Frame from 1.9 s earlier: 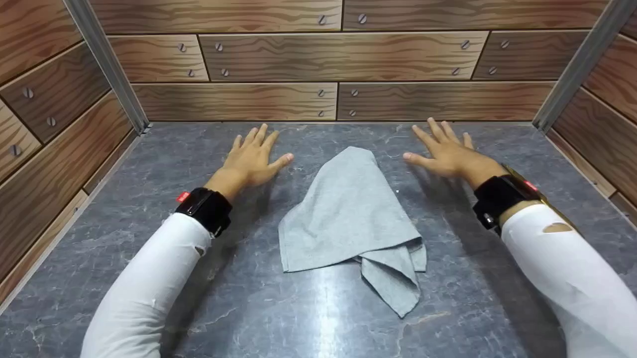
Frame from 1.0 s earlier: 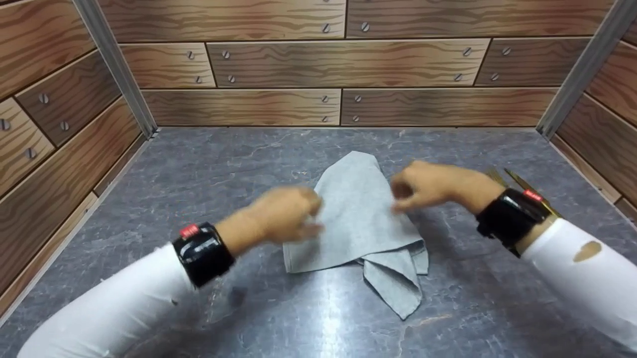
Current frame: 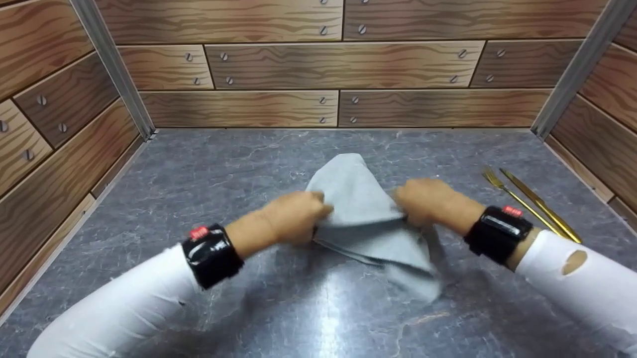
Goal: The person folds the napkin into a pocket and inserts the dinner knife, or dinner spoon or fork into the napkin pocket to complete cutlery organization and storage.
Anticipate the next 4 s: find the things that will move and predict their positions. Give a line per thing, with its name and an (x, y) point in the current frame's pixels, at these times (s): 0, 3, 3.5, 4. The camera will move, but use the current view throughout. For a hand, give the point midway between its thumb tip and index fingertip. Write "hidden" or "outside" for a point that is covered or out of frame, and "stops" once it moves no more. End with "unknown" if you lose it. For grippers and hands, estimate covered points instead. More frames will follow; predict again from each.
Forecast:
light gray cloth napkin: (363, 219) (360, 205) (356, 201) (361, 225)
left hand: (323, 220) (308, 274) (296, 281) (284, 313)

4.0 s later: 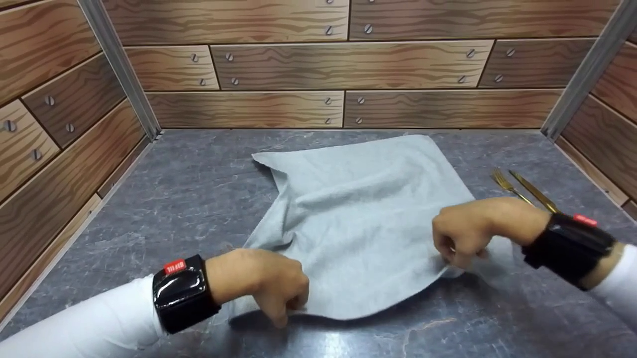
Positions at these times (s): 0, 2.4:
light gray cloth napkin: (366, 227) (367, 242)
left hand: (288, 316) (305, 208)

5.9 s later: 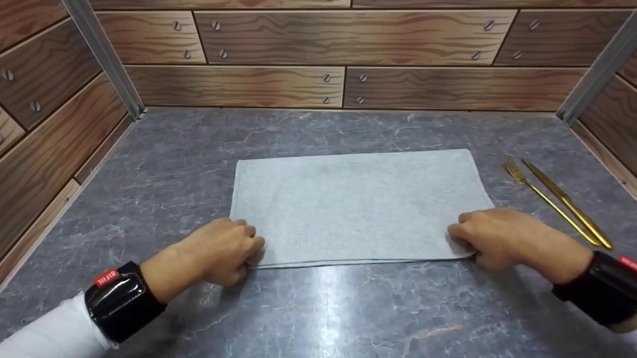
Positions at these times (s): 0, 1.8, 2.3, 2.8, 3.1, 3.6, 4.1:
left hand: (261, 261) (273, 276) (271, 275) (339, 197) (356, 190) (284, 189) unknown
right hand: (476, 254) (480, 189) (485, 194) (390, 179) (362, 187) (448, 174) (453, 167)

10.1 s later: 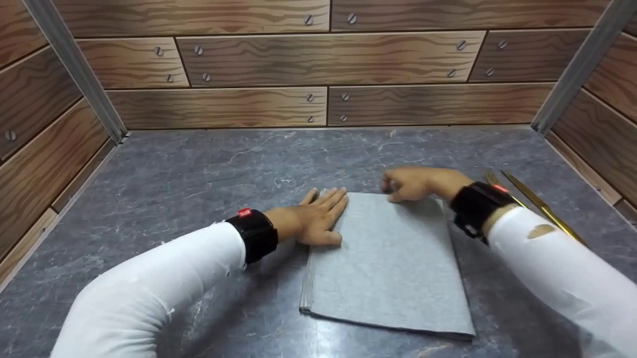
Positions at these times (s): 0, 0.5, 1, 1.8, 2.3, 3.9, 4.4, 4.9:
light gray cloth napkin: (388, 259) (383, 244) (388, 268) (390, 253) (405, 274) (359, 238) (344, 243) (357, 238)
left hand: (354, 222) (334, 229) (336, 259) (341, 227) (335, 304) (326, 309) (318, 313) (323, 273)
right hand: (396, 200) (388, 182) (352, 196) (411, 203) (457, 230) (354, 199) (303, 182) (380, 176)

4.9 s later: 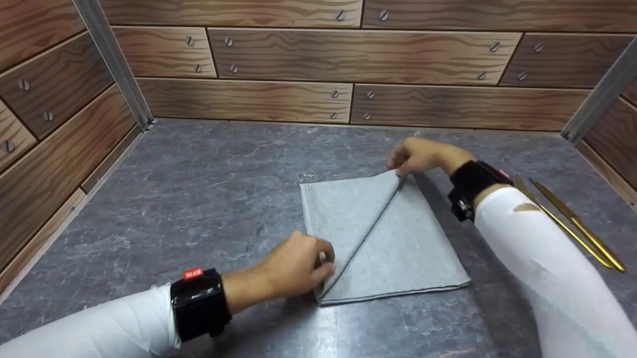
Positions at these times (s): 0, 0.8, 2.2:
light gray cloth napkin: (376, 237) (378, 240) (365, 258)
left hand: (342, 269) (332, 270) (293, 258)
right hand: (403, 176) (404, 178) (357, 194)

